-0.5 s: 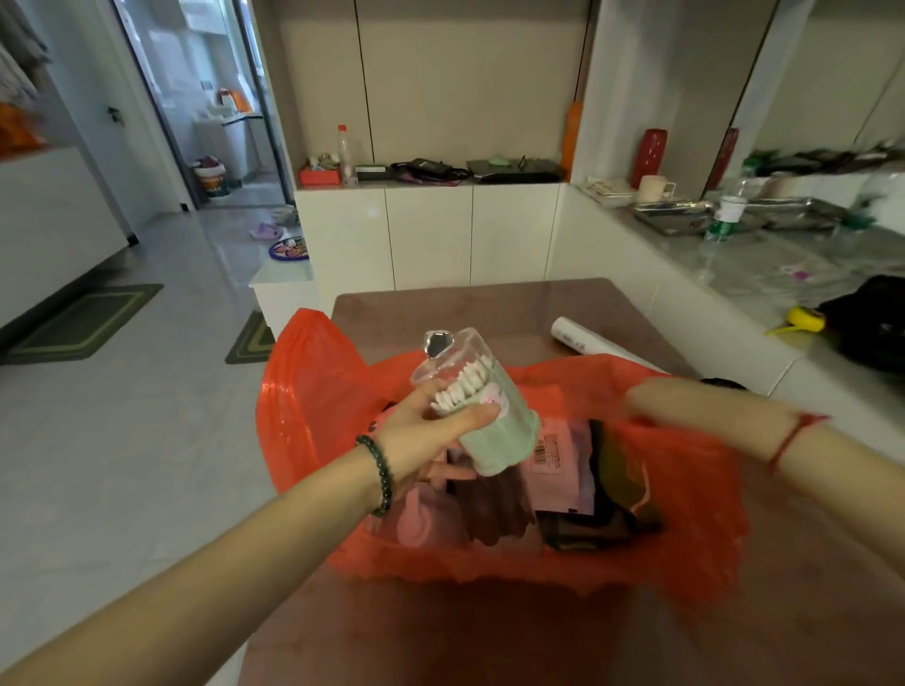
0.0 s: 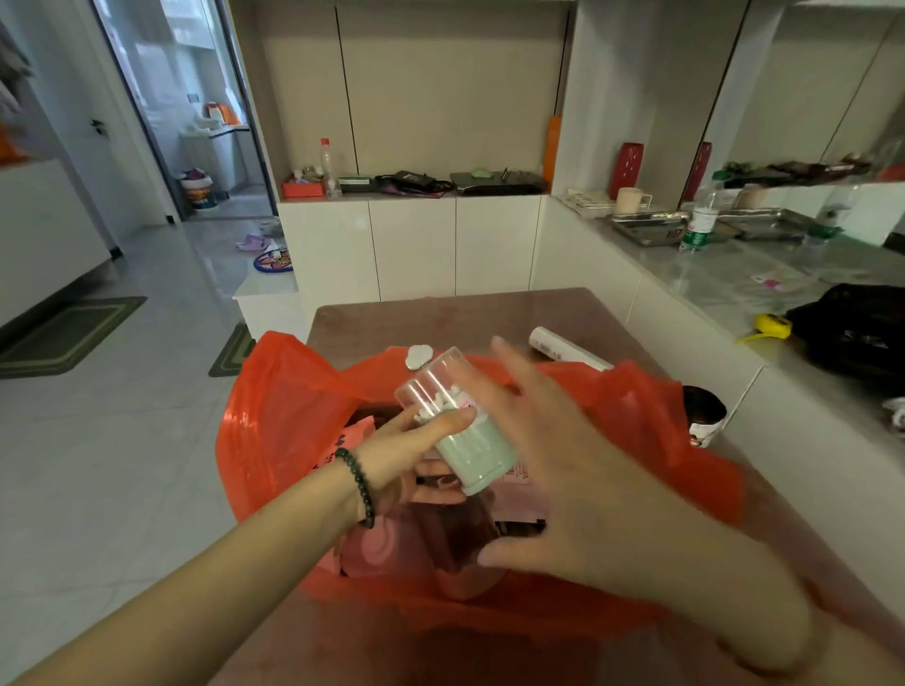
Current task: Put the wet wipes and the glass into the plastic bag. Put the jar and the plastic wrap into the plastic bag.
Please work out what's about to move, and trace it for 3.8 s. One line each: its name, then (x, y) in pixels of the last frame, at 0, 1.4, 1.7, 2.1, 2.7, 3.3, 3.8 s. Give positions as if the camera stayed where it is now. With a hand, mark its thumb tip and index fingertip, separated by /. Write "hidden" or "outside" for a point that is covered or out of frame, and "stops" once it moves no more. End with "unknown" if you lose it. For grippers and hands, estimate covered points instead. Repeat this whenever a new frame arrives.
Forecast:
red plastic bag: (474, 488) (471, 483) (470, 492) (469, 483) (469, 488) (439, 480) (467, 474)
clear cotton swab container: (458, 423) (467, 527) (467, 538) (469, 516) stops
brown glass mug with cream handle: (455, 537) (455, 537) (455, 537) outside (478, 504) (376, 444) (389, 438)
left hand: (476, 417)/(476, 419) (432, 658)/(429, 598) outside/(382, 657) outside/(359, 662) (356, 534)/(350, 541) (269, 404)/(261, 321) (295, 346)/(293, 330)
right hand: (752, 361)/(730, 301) (482, 519)/(433, 488) (478, 557)/(433, 493) outside/(408, 643) (478, 533)/(483, 449) (347, 486)/(345, 434) (625, 368)/(602, 348)

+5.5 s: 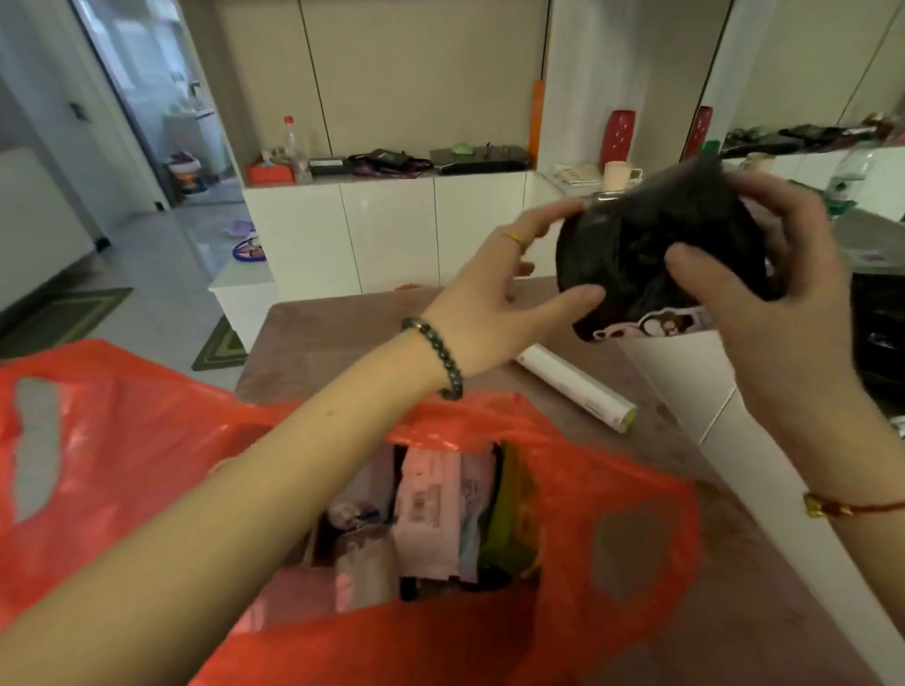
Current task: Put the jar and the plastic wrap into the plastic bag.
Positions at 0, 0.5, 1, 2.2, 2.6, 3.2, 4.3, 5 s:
red plastic bag: (353, 537) (353, 537) (353, 537) (353, 537) (354, 506) (310, 553) (354, 518) (367, 450)
black jar-shaped roll with cartoon label: (659, 255) (372, 575) (395, 435) (399, 423) stops
white and green plastic wrap roll: (568, 382) (568, 382) (568, 382) (559, 358) (512, 397) (350, 532) stops
left hand: (602, 285)/(593, 197) (319, 618)/(355, 472) (348, 497)/(366, 427) (477, 318)/(482, 303) (241, 419)/(243, 335) outside outside/(4, 290) (23, 214)/(29, 214)
right hand: (673, 245)/(722, 170) (335, 619)/(370, 508) (378, 467)/(430, 400) (579, 413)/(587, 409) unknown

